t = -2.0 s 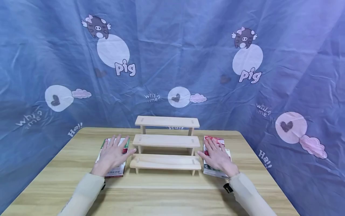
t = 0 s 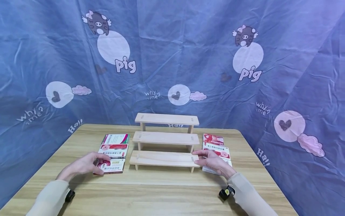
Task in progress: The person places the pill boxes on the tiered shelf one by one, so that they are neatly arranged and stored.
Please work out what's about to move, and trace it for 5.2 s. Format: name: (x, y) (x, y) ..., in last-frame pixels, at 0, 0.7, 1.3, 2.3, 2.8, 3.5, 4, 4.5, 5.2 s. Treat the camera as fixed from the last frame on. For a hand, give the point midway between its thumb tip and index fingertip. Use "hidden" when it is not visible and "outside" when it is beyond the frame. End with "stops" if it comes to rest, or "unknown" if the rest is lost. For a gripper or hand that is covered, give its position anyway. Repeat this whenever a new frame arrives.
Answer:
cream pill box with dark red arcs: (110, 166) (110, 167) (111, 158) (121, 138) (130, 131) (145, 124) (154, 119) (164, 119) (172, 116)
left hand: (108, 170) (107, 171) (108, 160) (119, 141) (128, 134) (142, 126) (151, 122) (161, 121) (170, 119)

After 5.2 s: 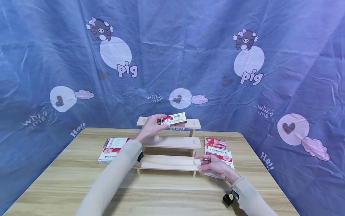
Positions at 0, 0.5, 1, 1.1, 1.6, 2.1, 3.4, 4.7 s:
cream pill box with dark red arcs: (174, 119) (179, 120) (182, 122) stops
left hand: (172, 122) (178, 123) (178, 121) (179, 121) (179, 120) (178, 119) (152, 118) (122, 139)

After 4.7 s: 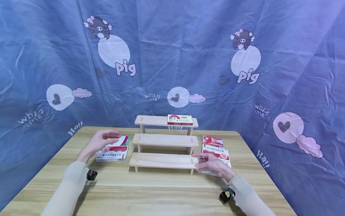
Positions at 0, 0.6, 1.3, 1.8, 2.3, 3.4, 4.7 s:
white and red pill box: (112, 154) (112, 154) (112, 155) (112, 155) (112, 157) (114, 151) (117, 132)
left hand: (120, 138) (114, 148) (109, 151) (109, 155) (109, 157) (108, 153) (110, 135)

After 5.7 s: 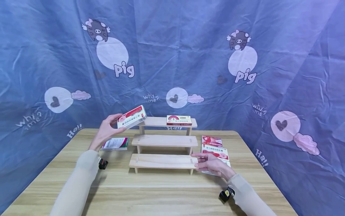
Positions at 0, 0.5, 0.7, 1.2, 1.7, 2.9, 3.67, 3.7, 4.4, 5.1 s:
white and red pill box: (132, 118) (143, 117) (145, 117) (150, 118) stops
left hand: (126, 122) (137, 120) (139, 120) (144, 119) (146, 117) (147, 116) (144, 113) (143, 112) (131, 120) (119, 136)

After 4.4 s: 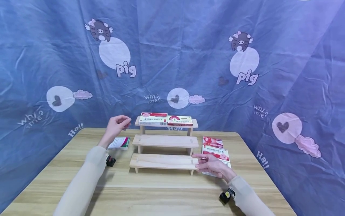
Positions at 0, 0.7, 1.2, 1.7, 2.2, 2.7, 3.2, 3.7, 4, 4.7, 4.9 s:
left hand: (132, 120) (120, 135) (116, 141) (114, 141) (114, 143) (114, 145) (112, 148) (110, 150) (109, 150) (111, 147) (111, 146)

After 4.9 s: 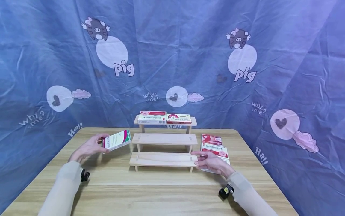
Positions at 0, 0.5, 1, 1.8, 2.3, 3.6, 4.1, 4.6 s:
white, green and magenta pill box: (116, 140) (115, 138) (121, 138) (134, 138) (141, 136) (151, 136) stops
left hand: (110, 145) (107, 143) (113, 142) (126, 141) (134, 139) (141, 139) stops

